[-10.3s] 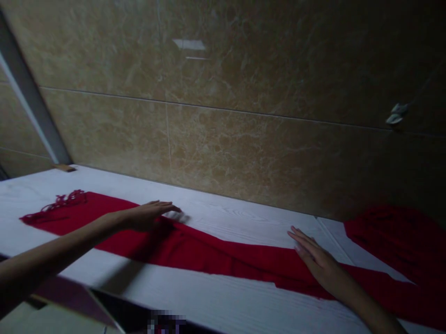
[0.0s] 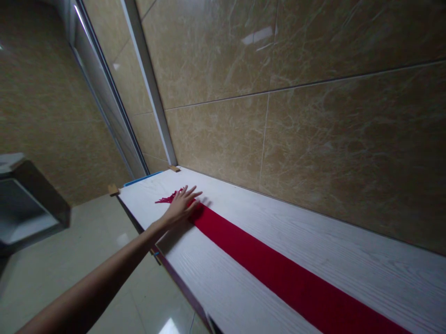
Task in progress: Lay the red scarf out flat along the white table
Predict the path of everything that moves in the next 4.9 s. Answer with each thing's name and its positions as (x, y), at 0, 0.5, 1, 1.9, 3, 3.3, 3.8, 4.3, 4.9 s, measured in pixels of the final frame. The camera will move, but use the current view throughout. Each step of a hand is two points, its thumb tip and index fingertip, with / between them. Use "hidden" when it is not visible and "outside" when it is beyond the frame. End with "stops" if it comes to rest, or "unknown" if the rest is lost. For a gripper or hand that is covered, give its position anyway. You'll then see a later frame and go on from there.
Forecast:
long red fringed scarf: (317, 299) outside outside outside outside outside outside outside outside
left hand: (196, 201)/(199, 196) (215, 214)/(217, 202) (273, 270)/(278, 242) outside unknown

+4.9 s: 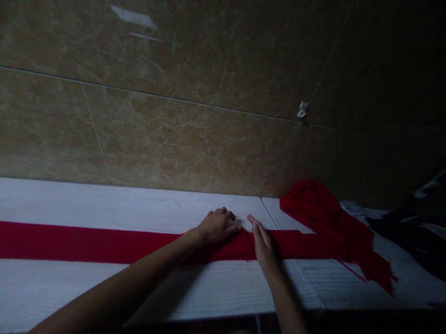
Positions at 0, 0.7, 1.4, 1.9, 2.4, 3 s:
long red fringed scarf: (195, 248) (199, 249) (209, 248) stops
left hand: (241, 231)/(235, 222) (244, 230)/(236, 230) (250, 232)/(245, 238) (250, 233)/(247, 239) (254, 238)/(252, 241) (253, 236)/(247, 242)
right hand: (255, 223)/(246, 216) (256, 221)/(247, 217) (276, 257)/(263, 249) (271, 255)/(260, 247) (272, 256)/(267, 249) (265, 251)/(263, 244)

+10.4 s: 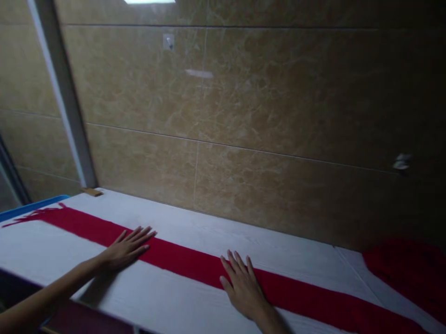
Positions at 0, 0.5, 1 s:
long red fringed scarf: (213, 270) (241, 283) (257, 286)
left hand: (148, 246)/(155, 233) (212, 265)/(215, 247) (251, 282)/(248, 260)
right hand: (219, 278)/(221, 259) (290, 284)/(287, 265) (262, 284)/(259, 263)

